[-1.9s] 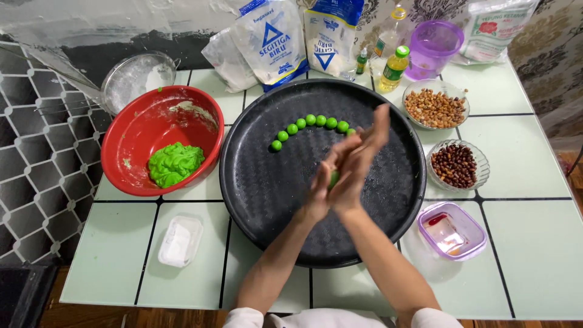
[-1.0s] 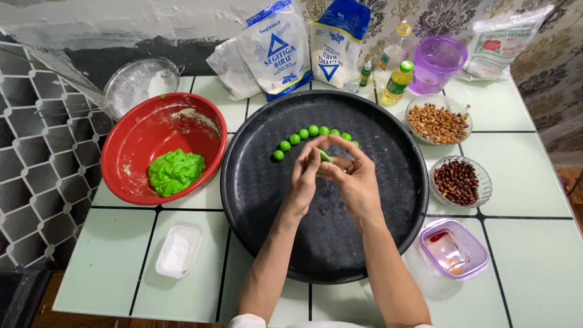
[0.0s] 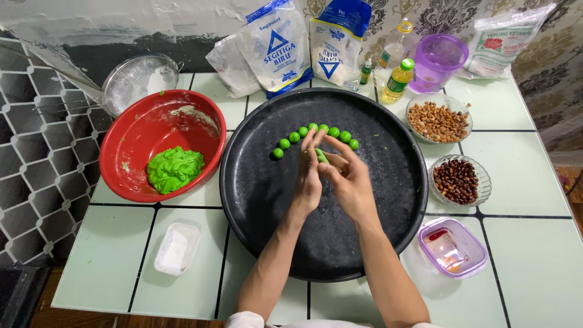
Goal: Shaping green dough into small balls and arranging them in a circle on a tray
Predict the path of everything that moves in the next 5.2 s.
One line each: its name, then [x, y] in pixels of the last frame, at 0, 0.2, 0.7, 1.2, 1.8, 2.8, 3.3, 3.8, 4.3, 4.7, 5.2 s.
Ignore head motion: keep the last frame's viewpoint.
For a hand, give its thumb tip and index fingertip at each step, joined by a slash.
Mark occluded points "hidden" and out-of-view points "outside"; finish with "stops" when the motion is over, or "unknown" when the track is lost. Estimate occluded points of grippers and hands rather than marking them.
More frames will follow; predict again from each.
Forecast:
small piece of green dough: [322, 156] [324, 154] [311, 137] [331, 159] [294, 149] [304, 151] [328, 156] [311, 142] [334, 158] [337, 149] [326, 158]
left hand: [309, 150]/[312, 129] [324, 150]/[316, 129] [312, 151]/[310, 133] [340, 161]/[335, 137] [295, 144]/[307, 139] [301, 146]/[310, 139] [329, 155]/[330, 133] [316, 148]/[315, 132] [340, 159]/[344, 148] [323, 148]/[332, 135] [321, 153]/[332, 146]
right hand: [318, 165]/[324, 133] [326, 160]/[334, 134] [316, 161]/[317, 134] [324, 164]/[331, 129] [323, 162]/[314, 140] [329, 162]/[331, 129] [328, 162]/[342, 130] [317, 168]/[316, 133] [329, 164]/[336, 135] [351, 145]/[360, 123] [327, 159]/[332, 132]

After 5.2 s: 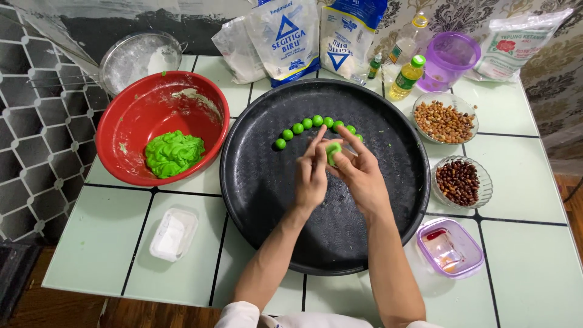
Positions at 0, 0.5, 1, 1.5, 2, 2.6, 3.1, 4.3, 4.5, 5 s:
small piece of green dough: [333, 152] [339, 137] [344, 152] [330, 135] [342, 147] [344, 156] [319, 146] [339, 154] [338, 150] [311, 144]
left hand: [329, 147]/[340, 141] [327, 143]/[334, 127] [337, 153]/[351, 137] [326, 144]/[326, 143] [334, 150]/[335, 125] [338, 150]/[352, 144] [303, 144]/[329, 143] [341, 152]/[328, 125] [319, 141]/[329, 135] [308, 138]/[318, 133]
right hand: [335, 153]/[341, 126] [342, 152]/[352, 119] [343, 152]/[348, 128] [333, 155]/[344, 120] [335, 156]/[343, 128] [355, 150]/[360, 121] [339, 151]/[340, 131] [334, 162]/[343, 131] [343, 157]/[352, 128] [343, 155]/[346, 129]

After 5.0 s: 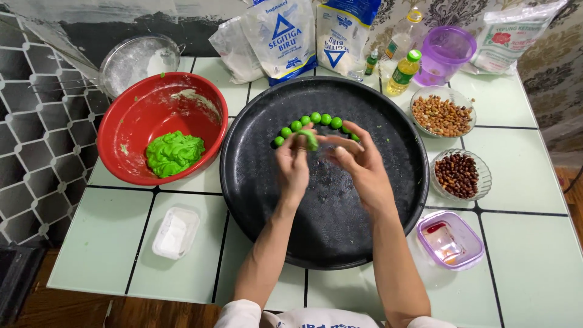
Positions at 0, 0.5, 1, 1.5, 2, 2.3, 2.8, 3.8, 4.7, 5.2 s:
small piece of green dough: [308, 139] [335, 144] [334, 143] [317, 149] [333, 154] [326, 147] [340, 152] [345, 159] [340, 178] hidden
left hand: [304, 134]/[314, 128] [328, 141]/[332, 133] [317, 135]/[332, 130] [319, 137]/[334, 148] [328, 141]/[341, 141] [336, 147]/[334, 132] [345, 152]/[332, 122] [337, 154]/[352, 147] [333, 193]/[334, 125] [317, 176]/[320, 111]
right hand: [339, 149]/[342, 124] [349, 144]/[342, 127] [355, 145]/[358, 120] [340, 147]/[341, 125] [341, 155]/[340, 129] [356, 145]/[350, 117] [335, 156]/[341, 124] [361, 127]/[353, 105] [309, 158]/[341, 115] [332, 147]/[348, 105]

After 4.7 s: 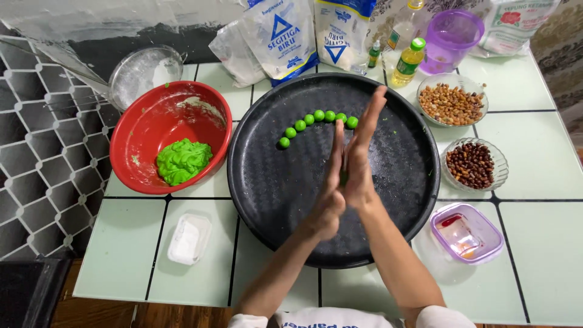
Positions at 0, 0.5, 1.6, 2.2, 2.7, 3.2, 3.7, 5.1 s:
left hand: [334, 194]/[334, 123] [317, 177]/[319, 110] [293, 144]/[317, 110] [275, 156]/[317, 113] [278, 158]/[306, 111] [285, 208]/[308, 151] [292, 172]/[323, 128] [273, 144]/[325, 109]
right hand: [312, 157]/[342, 112] [333, 146]/[347, 102] [288, 225]/[313, 148] [310, 164]/[349, 110] [287, 228]/[307, 152] [303, 184]/[327, 120] [302, 195]/[322, 132] [296, 202]/[302, 143]

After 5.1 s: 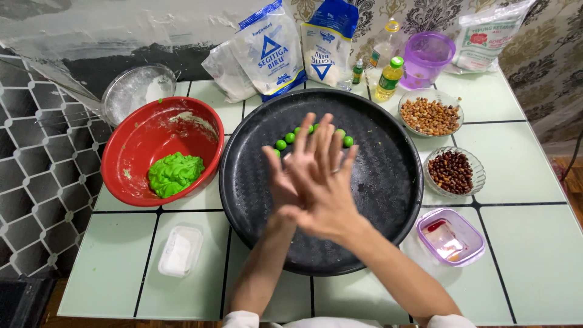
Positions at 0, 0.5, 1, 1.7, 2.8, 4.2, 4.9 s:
small piece of green dough: hidden hidden hidden [330, 176] hidden hidden [314, 192]
left hand: [265, 153]/[313, 120] [290, 165]/[334, 138] [306, 171]/[358, 151] [337, 182]/[337, 172] [304, 148]/[342, 145] [267, 157]/[300, 139] [285, 156]/[319, 144]
right hand: [286, 206]/[291, 150] [282, 206]/[297, 149] [309, 178]/[327, 123] [432, 215]/[432, 217] [428, 208]/[412, 206] [331, 205]/[325, 193] [330, 187]/[317, 171]

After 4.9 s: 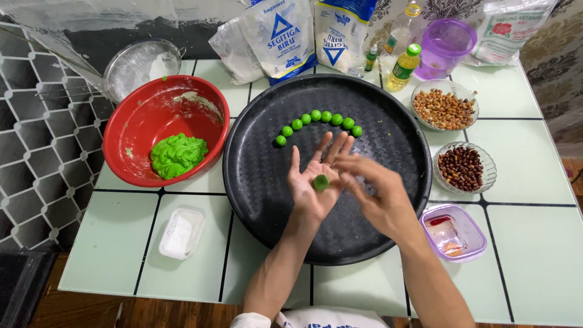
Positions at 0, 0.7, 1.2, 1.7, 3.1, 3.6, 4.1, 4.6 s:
small piece of green dough: [321, 182] hidden hidden hidden [314, 180] [312, 179] [316, 195] [318, 185]
left hand: [292, 144]/[328, 133] [280, 160]/[314, 125] [299, 170]/[325, 138] [294, 183]/[311, 137] [275, 139]/[317, 123] [272, 141]/[319, 122] [288, 141]/[331, 128] [297, 144]/[329, 134]
right hand: [340, 179]/[327, 162] [283, 202]/[287, 140] [297, 186]/[307, 130] [298, 187]/[307, 125] [315, 187]/[311, 170] [330, 155]/[330, 137] [304, 141]/[309, 114] [355, 112]/[362, 94]

